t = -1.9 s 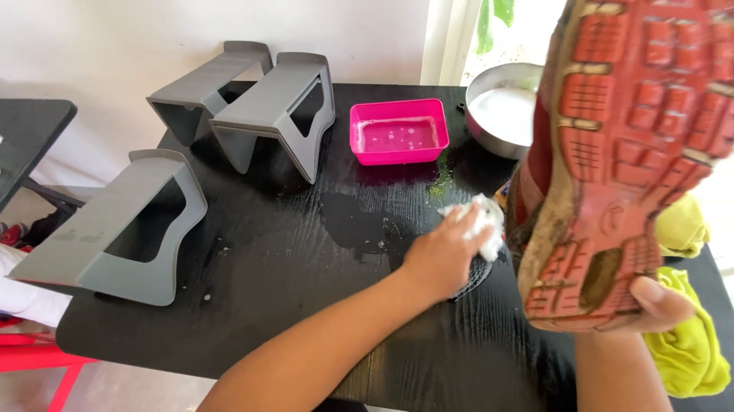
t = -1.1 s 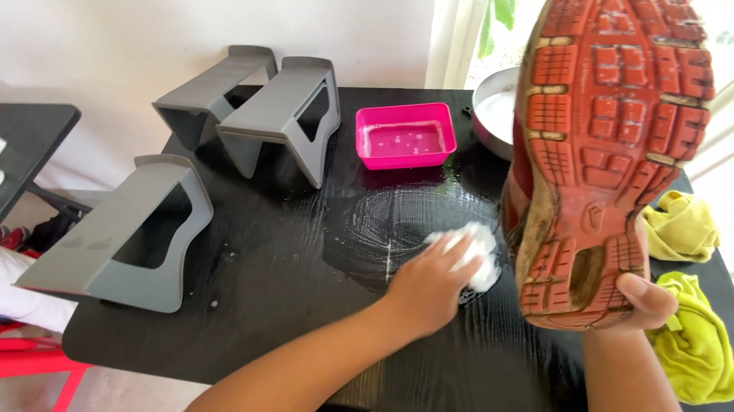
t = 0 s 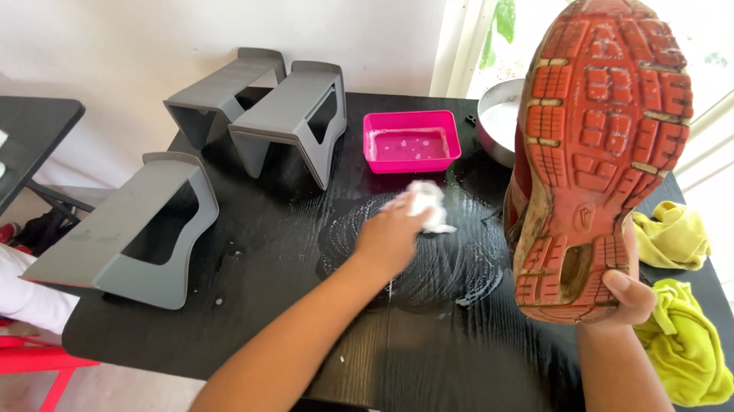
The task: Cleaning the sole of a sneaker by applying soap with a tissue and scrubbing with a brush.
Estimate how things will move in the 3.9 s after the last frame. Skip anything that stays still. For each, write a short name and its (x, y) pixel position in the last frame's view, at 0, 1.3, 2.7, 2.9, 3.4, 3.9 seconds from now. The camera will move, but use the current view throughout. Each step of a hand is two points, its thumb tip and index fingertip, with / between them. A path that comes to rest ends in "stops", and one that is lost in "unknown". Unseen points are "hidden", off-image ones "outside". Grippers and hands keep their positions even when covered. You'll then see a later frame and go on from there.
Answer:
red sneaker with orange sole: (594, 162) (598, 166) (463, 218) (461, 220) (494, 202) (510, 194)
crumpled white tissue: (424, 206) (295, 215) (289, 198) (292, 199) (293, 198) (369, 190)
left hand: (410, 229)/(430, 213) (310, 242)/(310, 219) (312, 219)/(276, 186) (290, 215)/(278, 194) (286, 216)/(288, 202) (362, 201)/(351, 172)
right hand: (610, 279)/(600, 186) (618, 285)/(614, 183) (512, 293)/(486, 216) (511, 292)/(485, 217) (537, 281)/(512, 204) (550, 278)/(521, 202)

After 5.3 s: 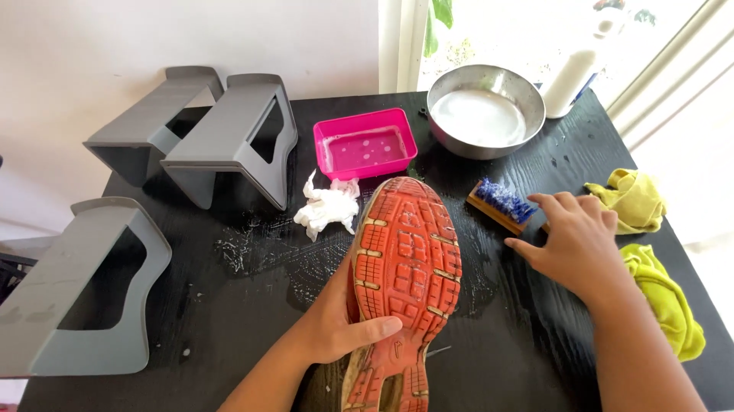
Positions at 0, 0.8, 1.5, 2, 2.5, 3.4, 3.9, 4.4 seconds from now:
red sneaker with orange sole: (399, 303) (391, 292) (452, 365) (437, 356) (437, 355) (430, 376) (438, 357) (440, 351)
lime green cloth: (665, 303) (665, 303) (504, 279) (509, 263) (557, 275) (497, 293) (519, 257) (522, 243)
left hand: (397, 320)/(389, 232) (390, 309)/(375, 243) (448, 372)/(452, 276) (431, 359)/(439, 272) (430, 373)/(442, 278) (428, 407)/(452, 352) (426, 391)/(452, 338) (427, 384)/(448, 337)
right hand: (507, 243)/(528, 199) (639, 311)/(687, 255) (487, 318)/(511, 257) (519, 309)/(524, 245) (518, 330)/(497, 275) (500, 313)/(504, 260) (501, 253)/(521, 233) (507, 232)/(526, 218)

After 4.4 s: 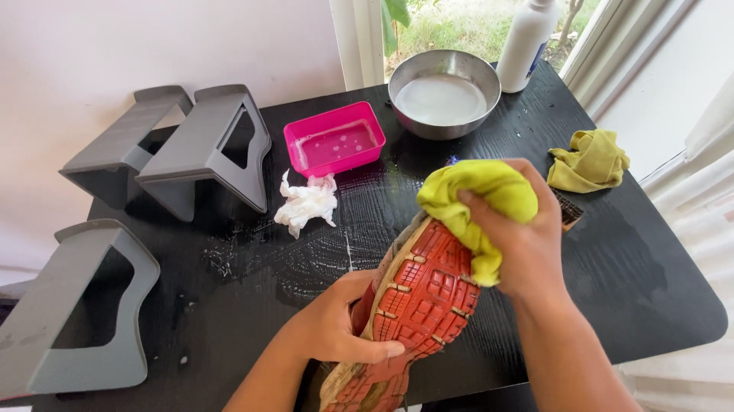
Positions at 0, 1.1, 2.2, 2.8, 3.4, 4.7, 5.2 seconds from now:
red sneaker with orange sole: (411, 315) (370, 315) (360, 275) (361, 283) (357, 276) (360, 279) (358, 265)
lime green cloth: (476, 206) (383, 244) (427, 306) (411, 305) (452, 301) (445, 298) (650, 249)
left hand: (400, 346)/(418, 302) (389, 316)/(394, 273) (348, 277)/(357, 242) (354, 289)/(366, 251) (343, 284)/(352, 248) (347, 283)/(357, 256) (347, 267)/(345, 234)
right hand: (459, 196)/(474, 181) (374, 285)/(372, 227) (431, 314)/(435, 292) (414, 326)/(420, 276) (481, 274)/(512, 212) (481, 298)/(466, 262) (675, 216)/(689, 206)

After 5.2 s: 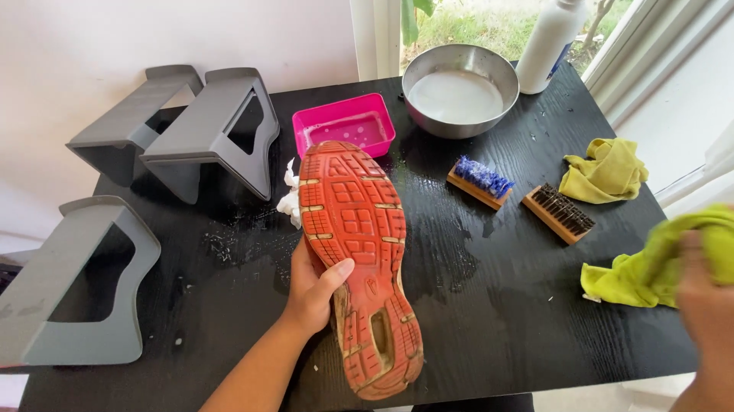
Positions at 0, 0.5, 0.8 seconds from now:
red sneaker with orange sole: (359, 257) (309, 246) (291, 260)
lime green cloth: (665, 265) (650, 253) (650, 253)
left hand: (347, 259)/(348, 224) (313, 294)/(271, 220) (302, 311)/(265, 257)
right hand: (695, 233)/(711, 224) (561, 266)/(589, 231) (424, 379)/(424, 269)

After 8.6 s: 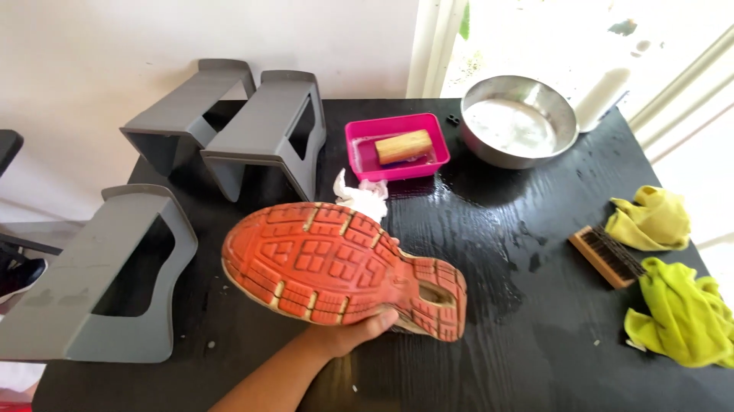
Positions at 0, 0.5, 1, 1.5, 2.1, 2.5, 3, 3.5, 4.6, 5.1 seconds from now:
wooden brush with blue bristles: (403, 148) (403, 148) (403, 148) (395, 146) (388, 146) (388, 144) (384, 144) (391, 132) (398, 134) (401, 136)
left hand: (392, 316)/(394, 275) (392, 315)/(388, 266) (395, 315)/(400, 270) (395, 322)/(407, 286) (398, 321)/(403, 300) (397, 324)/(408, 291) (397, 321)/(407, 291) (396, 321)/(405, 288) (400, 320)/(402, 303) (397, 322)/(407, 285)

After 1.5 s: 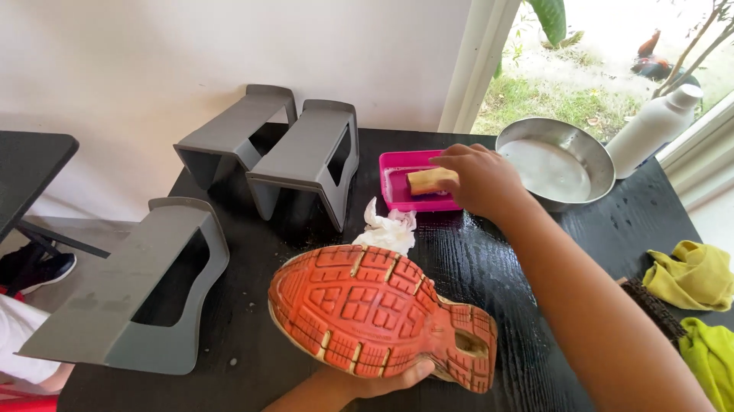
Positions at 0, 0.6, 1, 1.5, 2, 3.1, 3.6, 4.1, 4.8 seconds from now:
left hand: (428, 365)/(440, 327) (432, 366)/(436, 342) (430, 367)/(440, 332) (431, 365)/(439, 332) (430, 365)/(438, 330) (433, 364)/(434, 344) (432, 366)/(440, 326) (432, 366)/(437, 338) (433, 368)/(437, 336)
right hand: (437, 188)/(431, 164) (440, 182)/(411, 170) (424, 186)/(410, 169) (405, 188)/(413, 170) (415, 176)/(416, 165) (426, 174)/(420, 164) (426, 179)/(421, 168) (411, 193)/(410, 180) (417, 173)/(416, 160)

